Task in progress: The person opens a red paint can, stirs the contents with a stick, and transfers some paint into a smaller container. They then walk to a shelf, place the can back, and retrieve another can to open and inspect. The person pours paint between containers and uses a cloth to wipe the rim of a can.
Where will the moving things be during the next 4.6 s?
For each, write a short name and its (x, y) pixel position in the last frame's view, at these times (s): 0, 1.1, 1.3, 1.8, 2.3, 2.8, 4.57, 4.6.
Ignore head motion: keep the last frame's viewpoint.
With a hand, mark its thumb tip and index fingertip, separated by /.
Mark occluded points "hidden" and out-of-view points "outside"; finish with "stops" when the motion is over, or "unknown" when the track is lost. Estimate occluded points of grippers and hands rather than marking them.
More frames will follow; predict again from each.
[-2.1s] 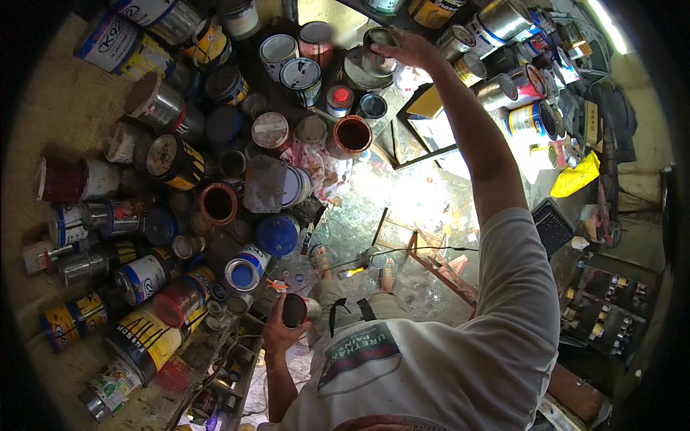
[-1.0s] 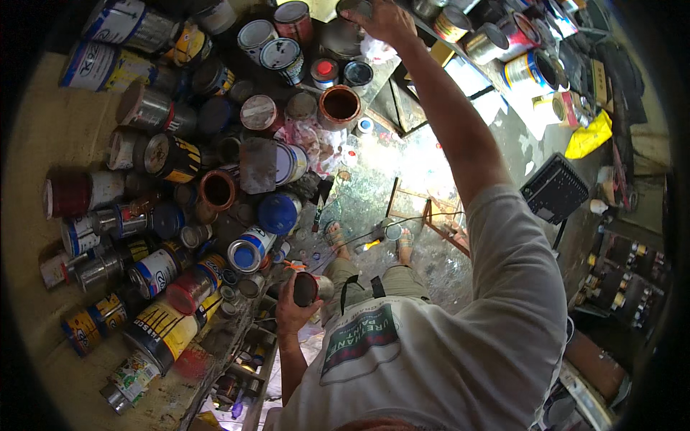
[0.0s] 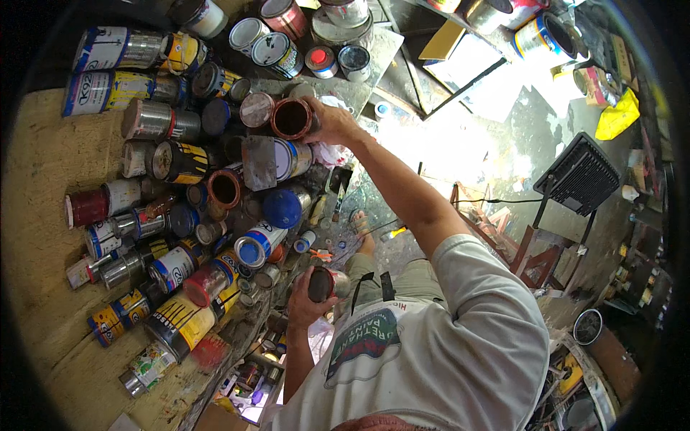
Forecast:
small metal can with dark top: (327, 284) (328, 278) (329, 283) (325, 287) (324, 294) (320, 305) (310, 310) (310, 311)
silver tin can: (345, 10) (343, 96) (351, 96) (346, 100) stops
paint-stained white rag: (332, 151) (370, 140) (361, 140) (323, 184) (282, 174) (316, 281) (278, 183) (278, 183)
orange-brown round lid: (276, 253) (276, 253) (276, 253) (276, 253) (276, 253) (269, 251) (233, 180) (233, 181)
left hand: (335, 300)/(311, 266) (342, 292)/(313, 263) (343, 298)/(314, 269) (341, 300)/(311, 275) (339, 306)/(309, 286) (334, 313)/(305, 297) (323, 318)/(295, 303) (323, 318)/(294, 303)
right hand: (304, 144)/(304, 99) (343, 120)/(356, 71) (343, 119)/(364, 76) (290, 176)/(282, 136) (253, 194)/(228, 153) (296, 281)/(266, 252) (248, 190)/(232, 165) (249, 190)/(233, 165)

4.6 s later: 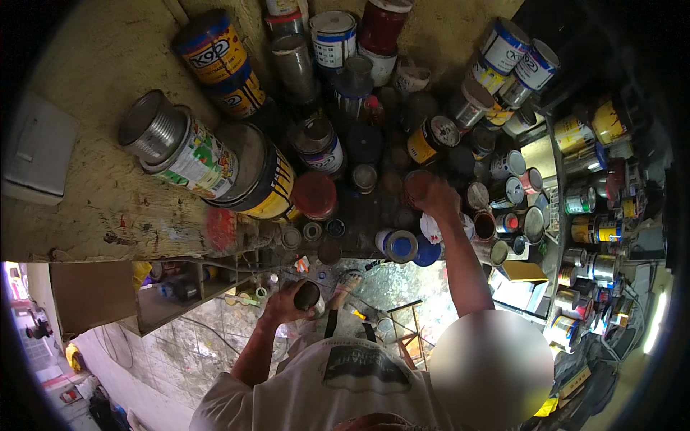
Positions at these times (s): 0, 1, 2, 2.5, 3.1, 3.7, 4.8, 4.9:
small metal can with dark top: (308, 297) (306, 294) (313, 290) (315, 288) (308, 295) (316, 292) (361, 235) (361, 235)
paint-stained white rag: (431, 227) (430, 226) (470, 142) (483, 158) (474, 202) (475, 295) (415, 345) (410, 345)
square metal sheet: hidden hidden (467, 87) hidden hidden (491, 259) (434, 322) (436, 326)
left hand: (312, 313)/(304, 278) (309, 311)/(301, 276) (311, 304)/(307, 268) (312, 304)/(311, 269) (307, 311)/(303, 276) (317, 309)/(310, 273) (334, 249)/(317, 221) (325, 232)/(308, 200)
right hand: (415, 203)/(427, 180) (411, 202)/(419, 175) (460, 105)/(496, 99) (463, 128)/(476, 106) (439, 202)/(439, 193) (496, 261)/(496, 258) (452, 316)/(434, 318) (459, 314)/(432, 320)

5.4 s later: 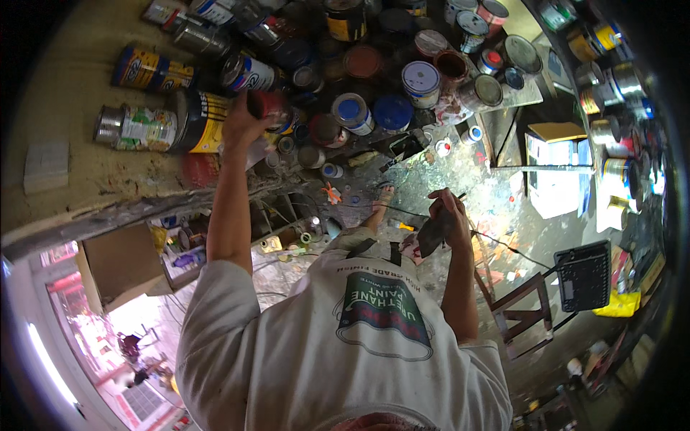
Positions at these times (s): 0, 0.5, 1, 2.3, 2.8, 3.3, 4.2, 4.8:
paint-stained white rag: (414, 248) (414, 246) (393, 227) hidden hidden (306, 367) (208, 353) (157, 317)
red paint can: (268, 109) (257, 123) (290, 119) (333, 314) (314, 375) (310, 393) (228, 371) (168, 328)
red plastic lid: (256, 106) (234, 128) (254, 119) (323, 332) (305, 390) (300, 407) (219, 388) (177, 345)
worn metal sheet with rounded corners: (430, 236) (418, 228) (408, 217) hidden hidden hidden (248, 394) (203, 357)
square metal sheet: (436, 228) (421, 219) (410, 207) hidden hidden hidden (244, 395) (199, 358)
left hand: (275, 117)/(246, 85) (260, 142)/(232, 101) (289, 150)/(256, 91) (348, 324)/(311, 309) (322, 380)/(304, 373) (316, 401)/(308, 396) (229, 389)/(227, 384) (187, 348)/(187, 344)
right hand: (446, 190)/(430, 199) (423, 180)/(419, 191) (403, 174)/(395, 159) (361, 326)/(329, 292) (338, 377)/(309, 359) (328, 395)/(310, 379) (237, 368)/(222, 365) (179, 331)/(163, 323)

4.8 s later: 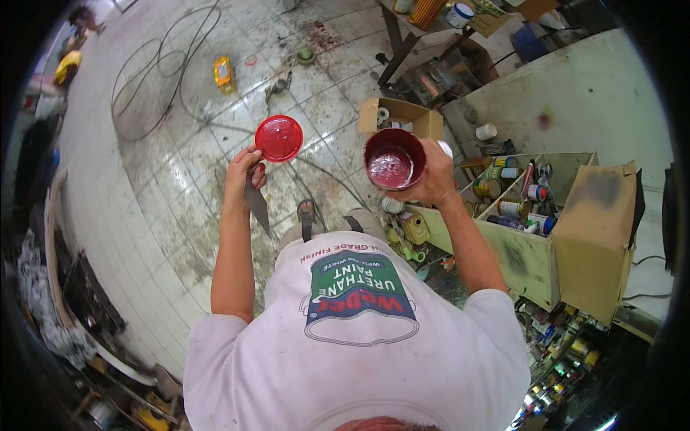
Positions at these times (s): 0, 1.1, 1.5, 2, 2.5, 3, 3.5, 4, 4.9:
red paint can: (395, 161) (437, 62) (422, 31) outside outside outside outside outside outside
red plastic lid: (278, 138) outside outside stops
worn metal sheet with rounded corners: (258, 207) (358, 13) (364, 7) hidden hidden hidden hidden hidden hidden
square metal sheet: (254, 199) (360, 9) (367, 5) hidden hidden hidden hidden hidden hidden
left hand: (255, 152)/(261, 146) outside outside outside outside outside outside outside outside
right hand: (388, 191)/(404, 142) (419, 58)/(443, 67) (403, 22)/(432, 40) outside outside outside unknown

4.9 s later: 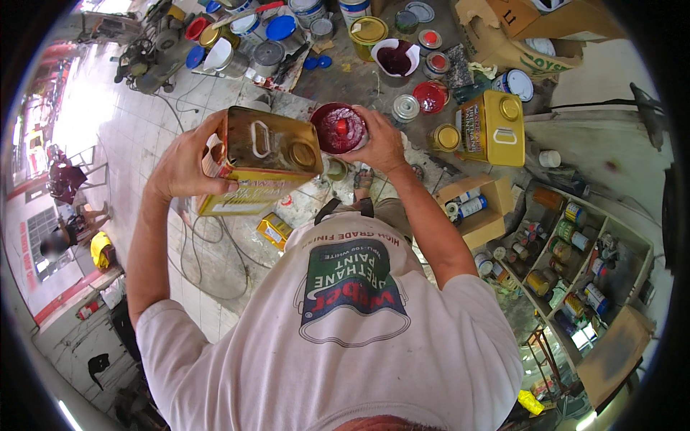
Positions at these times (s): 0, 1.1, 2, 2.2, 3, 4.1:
red paint can: (339, 129) (371, 141) (357, 148) (359, 154) (373, 162) (484, 219)
yellow paint thinner tin: (259, 159) (304, 70) stops
left hand: (229, 183)/(228, 114) (288, 109)/(272, 97) (340, 166)/(336, 161) (339, 167)/(338, 163) (352, 167)/(350, 160) (384, 77)/(380, 70)
right hand: (340, 155)/(355, 107) (370, 169)/(390, 123) (355, 176)/(358, 126) (354, 181)/(360, 132) (368, 187)/(383, 141) (466, 235)/(497, 223)

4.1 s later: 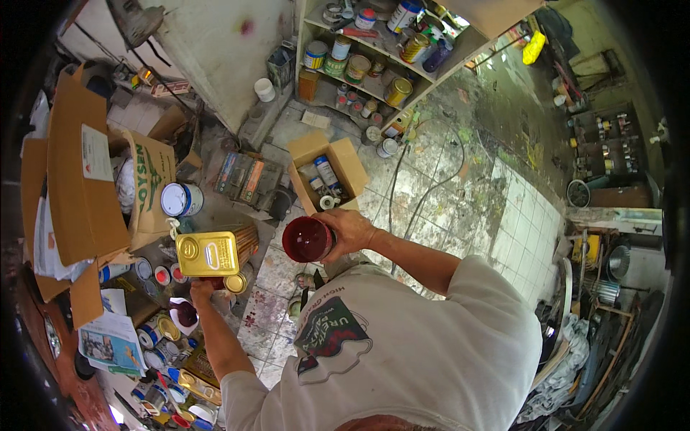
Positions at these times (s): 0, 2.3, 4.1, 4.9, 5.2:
red paint can: (308, 239) (455, 205) hidden hidden hidden
worn metal sheet with rounded corners: hidden hidden (443, 173) (451, 186) (452, 196)
left hand: (208, 283)/(203, 282) (381, 184)/(378, 193) unknown
right hand: (324, 261)/(314, 218) (410, 224)/(415, 175) (434, 150)/(435, 149) (449, 167)/(451, 164) (452, 176)/(452, 180)

